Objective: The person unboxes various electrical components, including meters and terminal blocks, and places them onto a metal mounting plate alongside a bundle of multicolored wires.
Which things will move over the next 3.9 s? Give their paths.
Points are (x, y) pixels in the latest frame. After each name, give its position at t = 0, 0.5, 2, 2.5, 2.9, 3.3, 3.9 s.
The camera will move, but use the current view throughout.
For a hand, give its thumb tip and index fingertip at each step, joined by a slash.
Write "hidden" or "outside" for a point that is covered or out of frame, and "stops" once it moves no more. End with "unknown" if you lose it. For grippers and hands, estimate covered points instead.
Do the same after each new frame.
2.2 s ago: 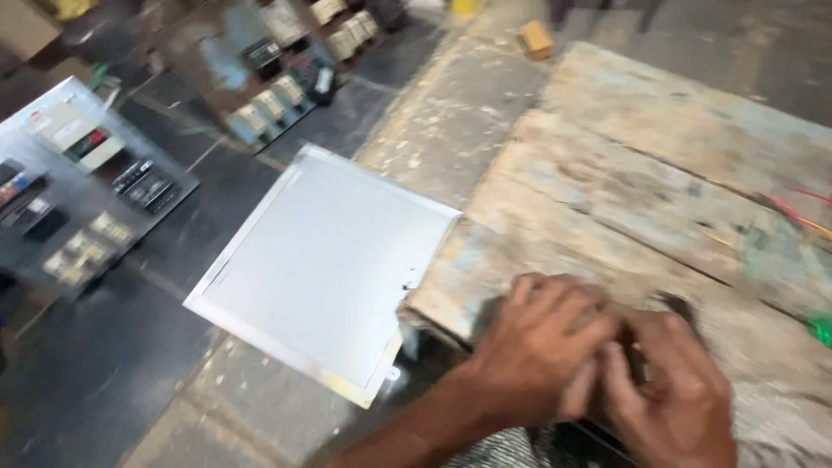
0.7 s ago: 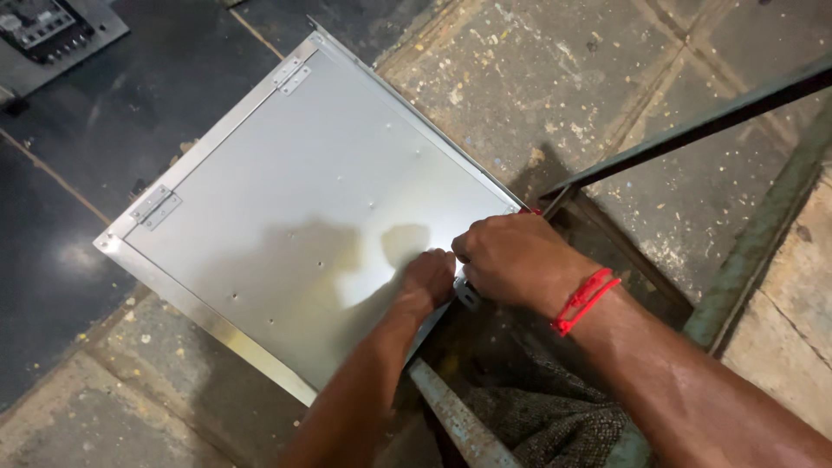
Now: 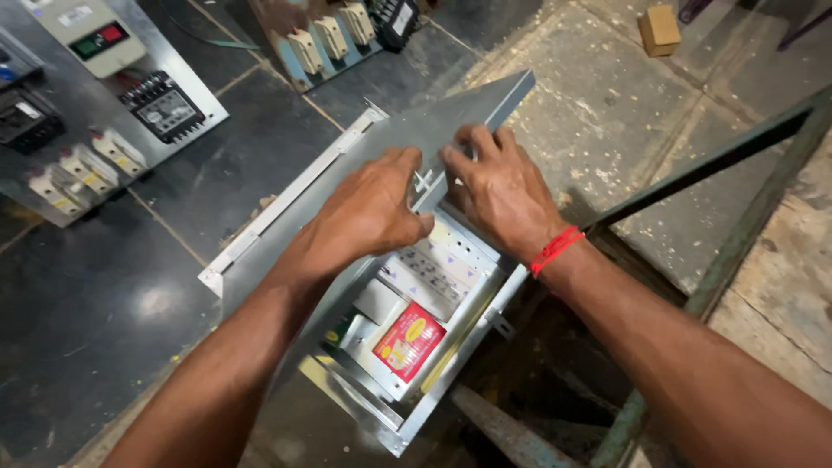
hinged metal enclosure door: (364, 202) (279, 189) (267, 136) (279, 172) (300, 183) (288, 160) (307, 181)
metal mounting plate with round holes: hidden (358, 270) (368, 233) (414, 252) (406, 254) (457, 245) (772, 371)
left hand: (427, 221)/(415, 173) (266, 238)/(268, 177) (361, 234)/(344, 216) (366, 260)/(329, 216) (347, 251)/(322, 183) (355, 228)/(350, 186) (370, 208)/(384, 218)
right hand: (456, 189)/(445, 155) (378, 107)/(367, 26) (369, 152)/(358, 108) (412, 184)/(376, 111) (426, 242)/(404, 147) (503, 217)/(481, 170) outside/(831, 318)

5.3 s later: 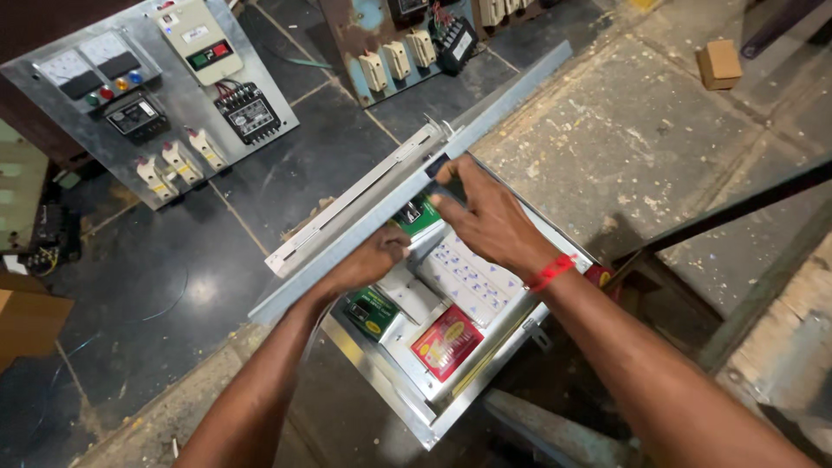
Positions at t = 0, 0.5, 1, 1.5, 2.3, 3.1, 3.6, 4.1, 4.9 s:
hinged metal enclosure door: (406, 185) (406, 188) (397, 183) (407, 197) (397, 160) (416, 184) (417, 179) (419, 173) (409, 183)
clear plastic bag of colored indicator lamps: (394, 277) (404, 285) (417, 264) (384, 331) (402, 244) outside outside outside hidden
left hand: (397, 250)/(403, 244) (385, 303)/(384, 283) (386, 273)/(389, 268) (337, 279)/(334, 286) (382, 223)/(371, 180) (397, 262)/(395, 227) (387, 263)/(384, 232) (388, 262)/(382, 234) (407, 261)/(404, 244)
right hand: (438, 201)/(449, 181) (459, 212)/(455, 177) (450, 218)/(443, 182) (448, 217)/(448, 193) (436, 227)/(425, 219) outside outside outside (409, 206)/(406, 206)

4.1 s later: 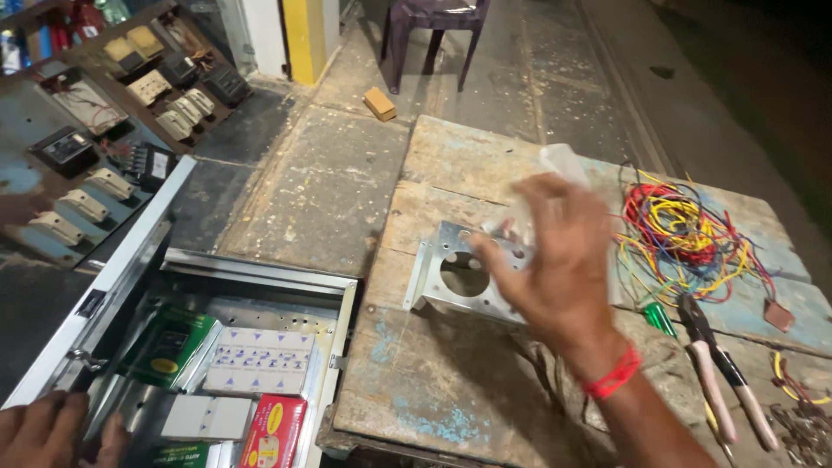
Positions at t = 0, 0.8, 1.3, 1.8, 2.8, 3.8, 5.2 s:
hinged metal enclosure door: (94, 306) (52, 329) (67, 330) (10, 373) (12, 377) (28, 342) (105, 357)
clear plastic bag of colored indicator lamps: (553, 202) hidden hidden hidden hidden hidden (540, 230)
white cardboard box: (208, 417) (208, 417) (187, 412) (233, 426) (207, 430) (115, 404) (321, 291)
left hand: (109, 418)/(80, 394) (74, 416)/(52, 402) (151, 451)/(146, 448) (231, 444)/(195, 421) (180, 426)/(147, 407) (56, 404)/(64, 363) (130, 398)/(168, 375)
right hand: (479, 242)/(515, 192) (45, 358)/(62, 356) (54, 349)/(76, 348) (17, 375)/(68, 377) (5, 376)/(50, 377) (129, 448)/(95, 340) (291, 336)/(336, 244)

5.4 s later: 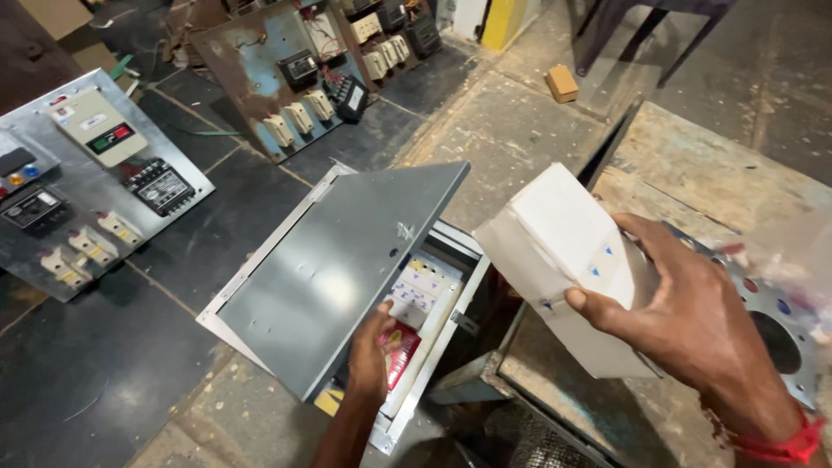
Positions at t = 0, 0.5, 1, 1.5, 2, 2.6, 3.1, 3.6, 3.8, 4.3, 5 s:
hinged metal enclosure door: (338, 266) (539, 246) stops
white cardboard box: (572, 266) (642, 322) outside outside outside outside outside outside outside outside outside
left hand: (381, 311)/(390, 304) (399, 301)/(394, 272) outside/(802, 362) outside outside outside outside outside outside outside outside
right hand: (572, 297)/(620, 231) (664, 375)/(698, 283) outside outside outside outside outside outside outside outside outside

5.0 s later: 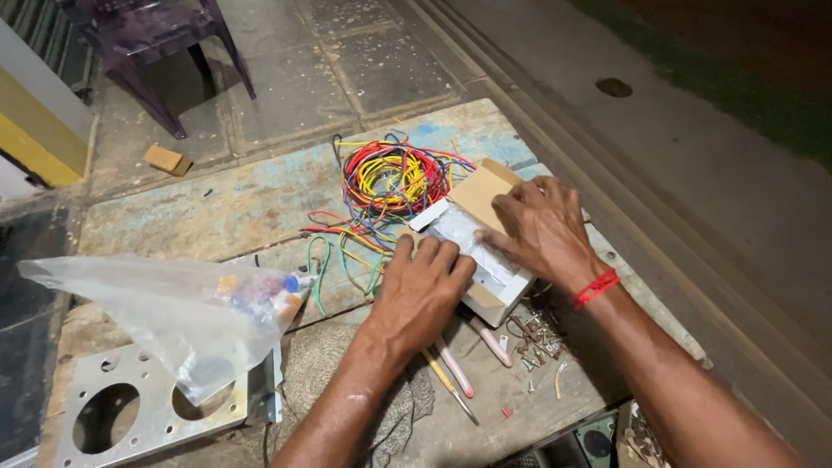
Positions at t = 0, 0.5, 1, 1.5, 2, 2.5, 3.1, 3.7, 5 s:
white cardboard box: (474, 250) (456, 261) (464, 252) (461, 253) (460, 256) (460, 257) (462, 251) (485, 236) (470, 248)
plastic-wrapped panel meter: (455, 229) (455, 229) (455, 229) (455, 229) (427, 231) (428, 228) (433, 228) (391, 224) (331, 283)
left hand: (456, 281)/(461, 268) (449, 308)/(442, 276) (469, 335)/(436, 275) (474, 336)/(436, 286) (472, 336)/(433, 288) (472, 336)/(431, 286) (474, 340)/(437, 293) (468, 344)/(443, 281) (462, 320)/(444, 283)
right hand: (479, 237)/(498, 207) (467, 261)/(493, 213) (477, 261)/(486, 225) (449, 258)/(464, 211) (434, 240)/(472, 214) (429, 238)/(472, 213) (451, 208)/(463, 199) (414, 197)/(411, 186) (504, 265)/(473, 229)

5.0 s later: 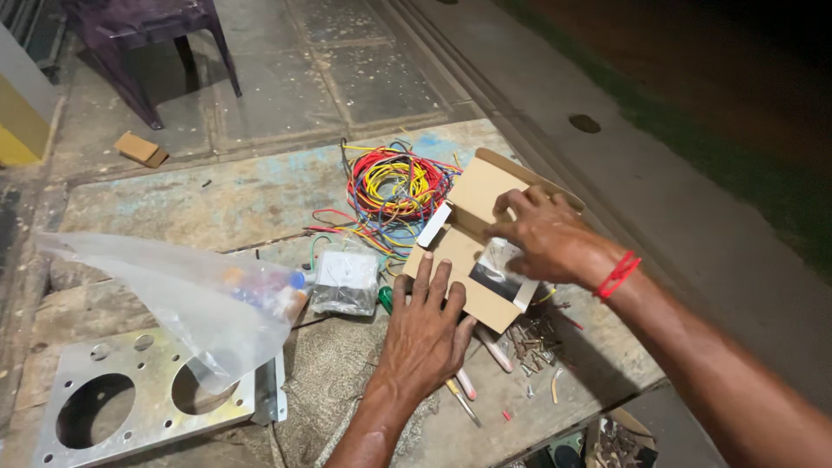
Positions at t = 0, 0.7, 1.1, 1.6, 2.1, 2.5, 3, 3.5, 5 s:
white cardboard box: (484, 254) (484, 261) (491, 259) (492, 252) (494, 253) (489, 261) (491, 253) (505, 271) (468, 275)
plastic-wrapped panel meter: (501, 268) (494, 260) (486, 224) (378, 216) (390, 237) stops
left hand: (474, 322)/(458, 286) (471, 324)/(459, 269) (479, 326)/(462, 272) (476, 327)/(468, 290) (467, 322)/(463, 288) (472, 323)/(465, 289) (470, 324)/(464, 290) (495, 287)/(398, 244) (466, 286)/(403, 237)
right hand: (513, 272)/(483, 237) (492, 266)/(500, 239) (496, 207)/(506, 201) (376, 197)/(389, 181) (375, 226)/(362, 210) (431, 192)/(424, 177) (542, 216)/(543, 212) (574, 237)/(556, 226) (480, 310)/(481, 242)

